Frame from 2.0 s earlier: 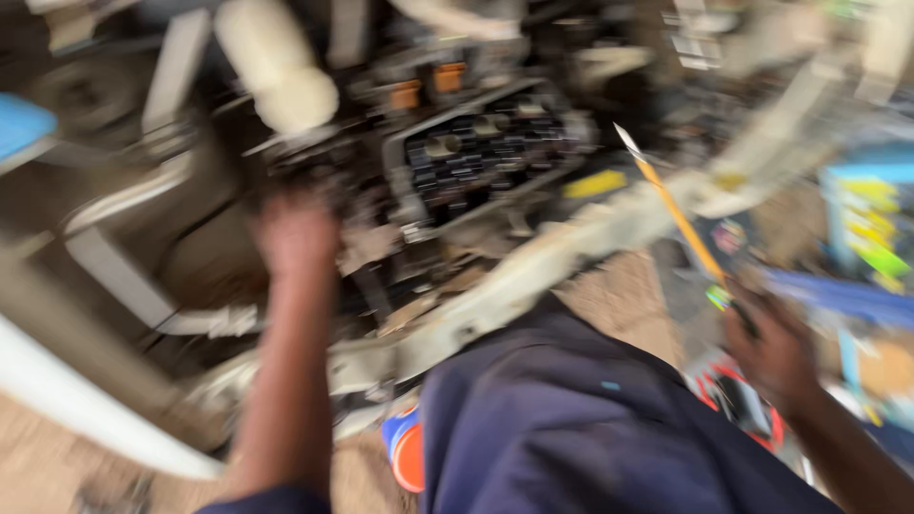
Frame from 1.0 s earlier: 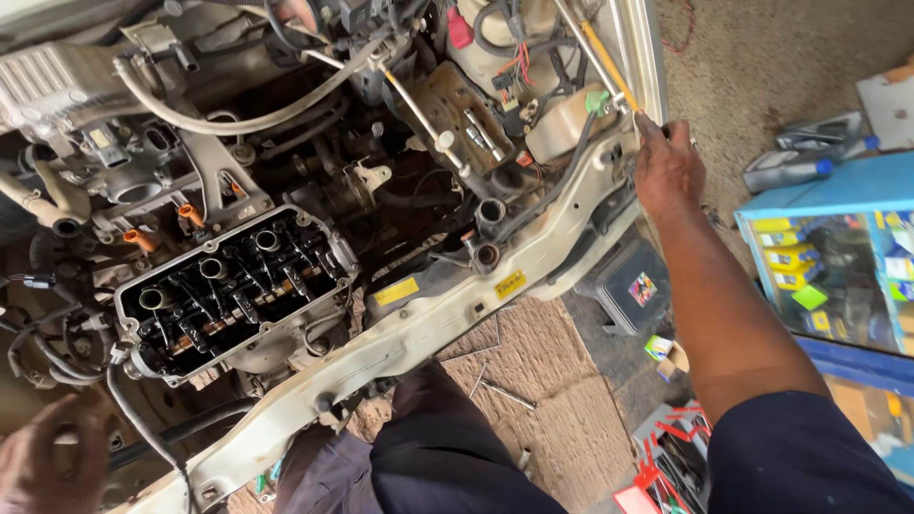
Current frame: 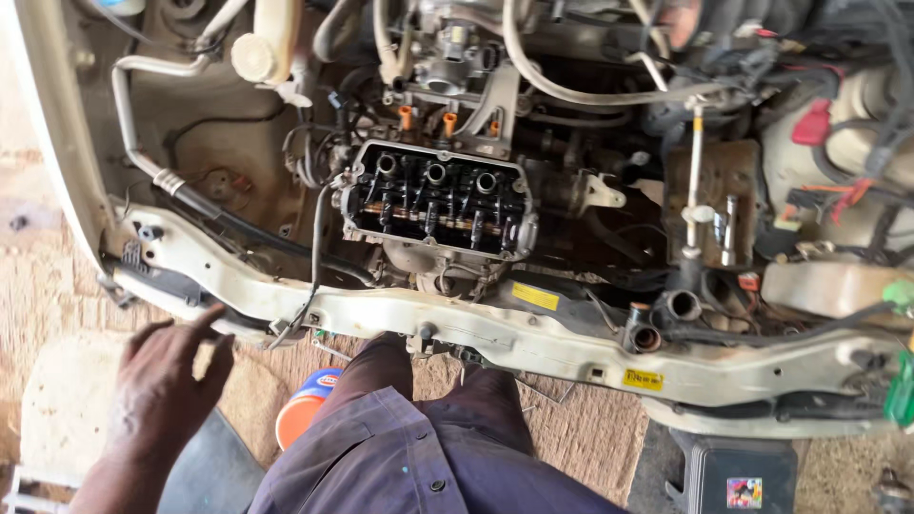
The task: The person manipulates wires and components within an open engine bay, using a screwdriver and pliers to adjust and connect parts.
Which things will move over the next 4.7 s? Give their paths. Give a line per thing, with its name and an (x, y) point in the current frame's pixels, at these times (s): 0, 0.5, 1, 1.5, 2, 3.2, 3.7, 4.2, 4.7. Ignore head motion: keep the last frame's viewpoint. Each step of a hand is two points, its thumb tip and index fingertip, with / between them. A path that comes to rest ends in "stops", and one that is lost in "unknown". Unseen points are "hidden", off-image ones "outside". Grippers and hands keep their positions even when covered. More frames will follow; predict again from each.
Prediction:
red-handled pliers: hidden hidden (361, 200) (309, 62) (320, 34) (325, 35) (327, 56) (349, 64) (302, 65)
left hand: (228, 341)/(219, 308) (270, 285)/(264, 250) (382, 82)/(364, 59) (402, 122)/(396, 70) (397, 136)/(398, 93) (385, 134)/(377, 89) (344, 105)/(352, 89) (384, 53)/(413, 51) (384, 54)/(410, 56)

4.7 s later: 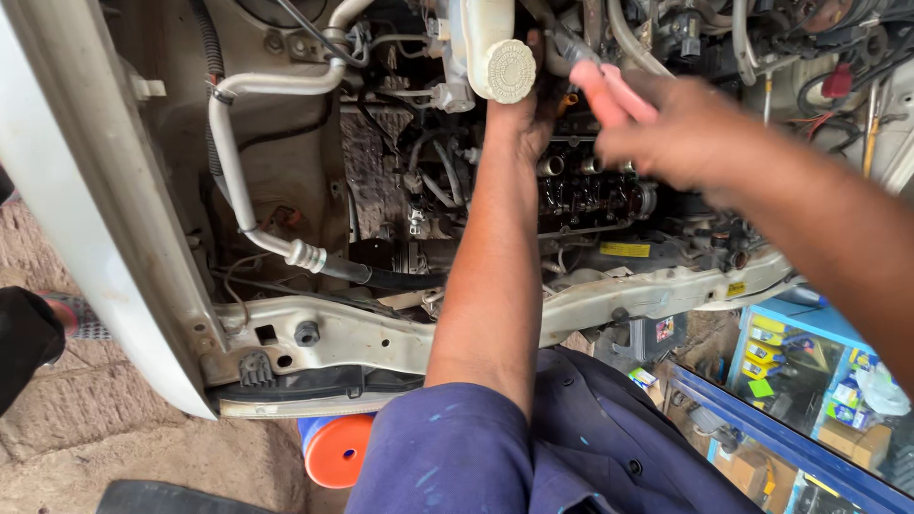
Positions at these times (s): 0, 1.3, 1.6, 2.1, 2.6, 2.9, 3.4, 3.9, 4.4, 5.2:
red-handled pliers: (603, 89) (548, 115) (556, 107) (548, 74) (531, 61) (527, 70) (546, 73) (545, 82) (550, 83) (560, 78)
left hand: (531, 38)/(539, 35) (516, 97)/(516, 101) (506, 101)/(503, 100) (519, 98)/(516, 86) (485, 87)/(480, 68) (459, 95)/(463, 79) (489, 137)/(489, 138) (418, 327)/(397, 299) (420, 330)/(402, 311) (422, 325)/(400, 309)
right hand: (580, 165)/(603, 73) (523, 139)/(523, 126) (545, 132)/(530, 126) (531, 131)/(539, 100) (482, 124)/(518, 86) (478, 126)/(542, 86) (506, 122)/(531, 58) (516, 125)/(526, 79) (516, 131)/(554, 73) (534, 121)/(558, 72)

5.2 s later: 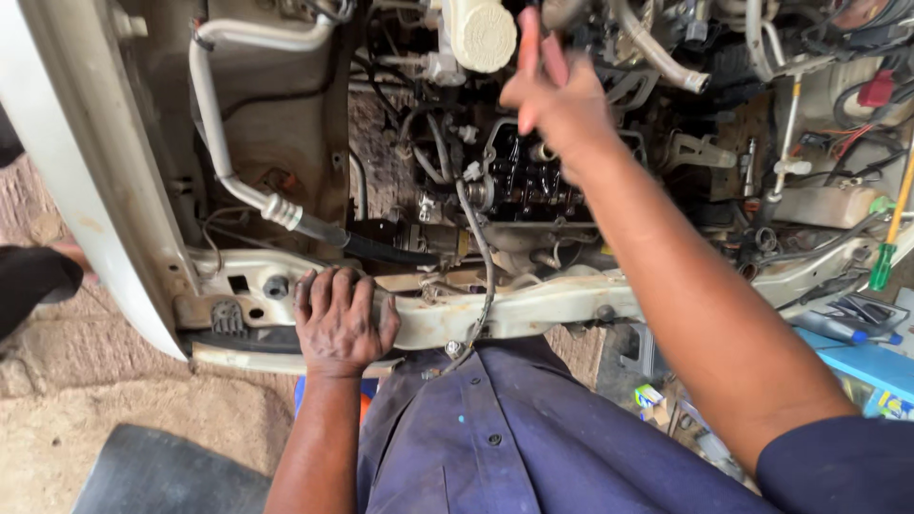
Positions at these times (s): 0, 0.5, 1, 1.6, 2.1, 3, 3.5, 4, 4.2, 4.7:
red-handled pliers: (538, 51) (562, 33) (597, 156) (760, 301) outside outside outside outside hidden hidden
left hand: (388, 297)/(367, 278) (388, 297)/(368, 277) (390, 307)/(369, 297) (388, 291)/(360, 278) (486, 311)/(486, 279) (562, 400)/(563, 393) (569, 419)/(566, 405) (541, 426)/(534, 410) (546, 444)/(533, 440) outside
right hand: (516, 98)/(550, 52) (535, 79)/(553, 32) (595, 153)/(583, 173) (745, 313)/(710, 302) outside (913, 158)/outside (870, 179)/outside (844, 229)/(870, 216) (636, 367)/(627, 348) outside

